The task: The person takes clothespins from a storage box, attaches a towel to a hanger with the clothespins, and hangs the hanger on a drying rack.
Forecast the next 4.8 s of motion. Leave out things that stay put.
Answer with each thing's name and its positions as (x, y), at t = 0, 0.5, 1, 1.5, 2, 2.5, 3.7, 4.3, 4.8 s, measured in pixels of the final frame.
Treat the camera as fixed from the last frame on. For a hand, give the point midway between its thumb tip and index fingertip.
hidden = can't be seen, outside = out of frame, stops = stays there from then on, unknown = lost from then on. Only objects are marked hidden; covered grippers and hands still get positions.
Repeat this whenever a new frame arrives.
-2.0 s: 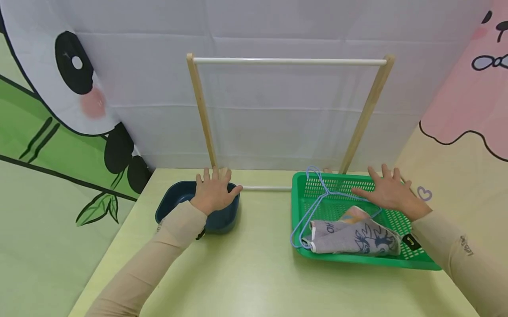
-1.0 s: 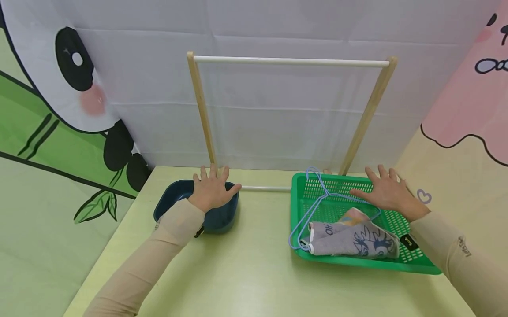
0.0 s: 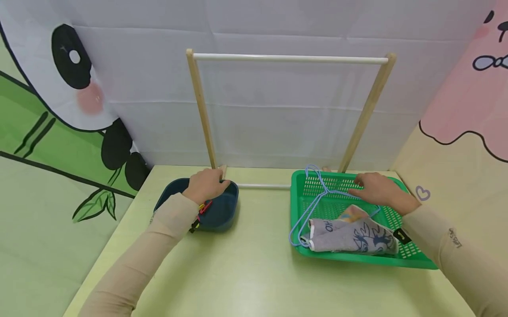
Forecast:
left hand: (219, 183) (210, 193) (202, 197) (196, 200) (195, 205) (195, 208) (192, 205) (191, 200) (191, 199)
right hand: (343, 188) (337, 192) (329, 194) (323, 194) stops

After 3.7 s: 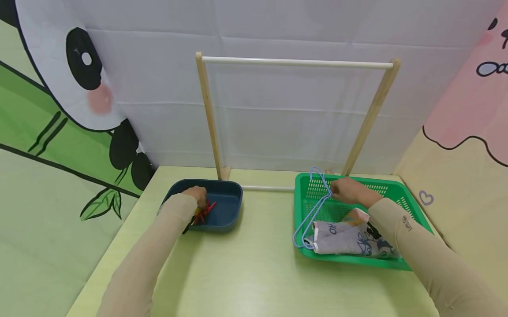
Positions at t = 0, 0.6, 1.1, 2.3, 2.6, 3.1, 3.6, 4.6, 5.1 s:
light blue wire hanger: (332, 198) (331, 199) (332, 199) (335, 199) (338, 197) (342, 197) (350, 192) (365, 182) (377, 174)
gray towel with dragon print: (356, 240) (356, 240) (356, 240) (356, 240) (356, 240) (357, 240) (358, 238) (360, 233) (364, 229)
yellow clothespin: (198, 213) (195, 211) (195, 210) (195, 207) (196, 207) (201, 205) (208, 200) (214, 193) (222, 184)
left hand: (197, 205) (196, 200) (196, 199) (198, 197) (198, 193) (201, 195) (206, 193) (212, 188) (219, 186)
right hand: (324, 196) (325, 196) (326, 199) (328, 197) (327, 188) (337, 187) (346, 182) (364, 169) (373, 161)

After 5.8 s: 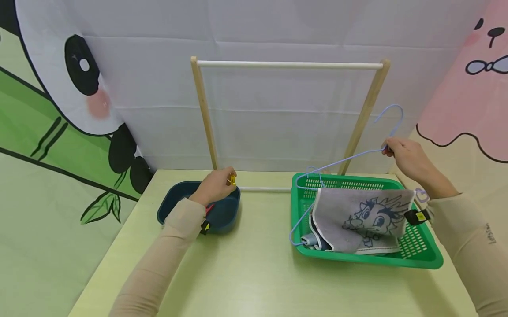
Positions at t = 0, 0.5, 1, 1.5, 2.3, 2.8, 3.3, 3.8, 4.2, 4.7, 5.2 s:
light blue wire hanger: (382, 159) (386, 152) (384, 151) (378, 155) (374, 157) (370, 157) stops
yellow clothespin: (233, 180) (246, 176) (262, 169) (277, 167) (300, 169) (305, 175) (310, 178) (315, 181) stops
left hand: (230, 182) (244, 177) (257, 172) (271, 167) (293, 169) (300, 176) (302, 178) (307, 180) (309, 180) (311, 183) (311, 185)
right hand: (378, 146) (383, 138) (380, 137) (373, 142) (368, 144) (364, 144) stops

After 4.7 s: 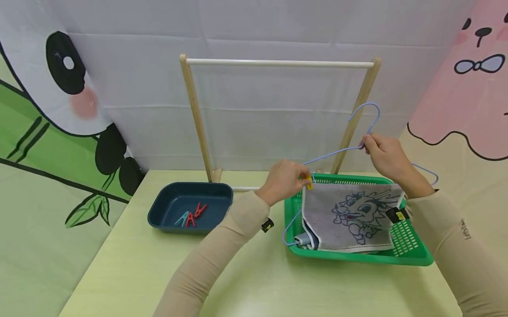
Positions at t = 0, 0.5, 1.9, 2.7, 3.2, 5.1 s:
light blue wire hanger: (360, 156) (360, 156) (362, 153) (365, 150) (367, 147) (370, 143)
gray towel with dragon print: (348, 216) (349, 217) (351, 213) (353, 212) (354, 209) (352, 203)
yellow clothespin: (310, 182) (310, 182) (310, 173) (312, 168) (313, 163) (314, 158)
left hand: (304, 183) (304, 185) (282, 177) (231, 180) (211, 186) (190, 218)
right hand: (355, 143) (354, 143) (356, 143) (359, 143) (360, 137) (366, 134)

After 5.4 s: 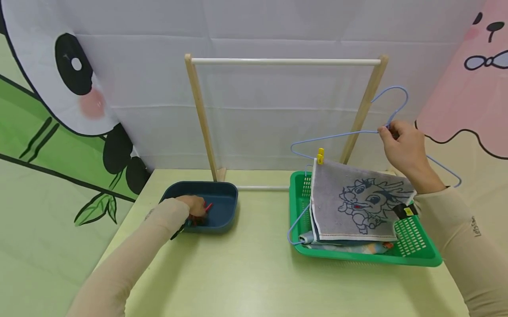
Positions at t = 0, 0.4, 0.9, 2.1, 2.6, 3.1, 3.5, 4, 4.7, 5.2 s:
light blue wire hanger: (377, 142) (379, 141) (379, 142) (381, 142) (379, 142) (377, 141) (378, 140) (381, 137) (389, 126) (396, 120)
gray towel with dragon print: (359, 203) (360, 203) (359, 204) (361, 204) (360, 204) (359, 204) (361, 204) (363, 202) (366, 194) (369, 189)
yellow clothespin: (321, 157) (322, 156) (322, 157) (324, 156) (322, 157) (321, 157) (321, 157) (322, 155) (325, 146) (328, 140)
red clothespin: (196, 219) (198, 216) hidden hidden hidden hidden hidden (203, 193) (212, 187) (219, 184)
left hand: (198, 218) (198, 215) (196, 210) (194, 207) (195, 206) (194, 203) (195, 203) (199, 196) (206, 193) (215, 188)
right hand: (373, 133) (375, 133) (376, 134) (377, 133) (375, 134) (373, 134) (373, 130) (376, 127) (385, 113) (391, 107)

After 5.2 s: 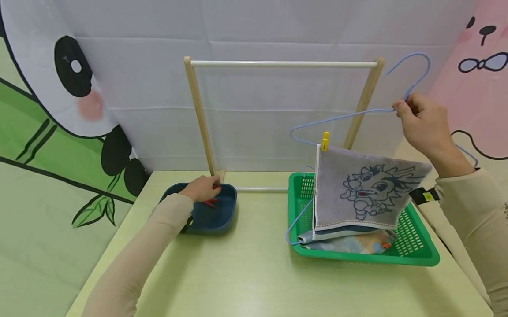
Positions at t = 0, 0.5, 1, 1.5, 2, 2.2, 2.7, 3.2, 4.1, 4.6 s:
light blue wire hanger: (391, 121) (392, 119) (383, 123) (371, 133) (361, 142) (358, 143) (353, 146) (349, 146) (343, 153) (342, 154)
gray towel with dragon print: (366, 189) (363, 187) (357, 186) (350, 190) (344, 193) (343, 194) (341, 195) (338, 195) (340, 205) (341, 208)
yellow clothespin: (325, 141) (325, 138) (319, 137) (312, 145) (307, 147) (305, 148) (303, 148) (300, 148) (293, 157) (293, 161)
red clothespin: (217, 185) (229, 181) (248, 178) (264, 171) (277, 172) (284, 173) (296, 175) (306, 172) (322, 183) (334, 188)
left hand: (214, 189) (226, 181) (245, 178) (260, 175) (272, 173) (278, 173) (290, 172) (299, 170) (315, 181) (326, 187)
right hand: (387, 108) (388, 107) (379, 111) (366, 122) (357, 135) (354, 138) (346, 140) (340, 138) (336, 147) (334, 147)

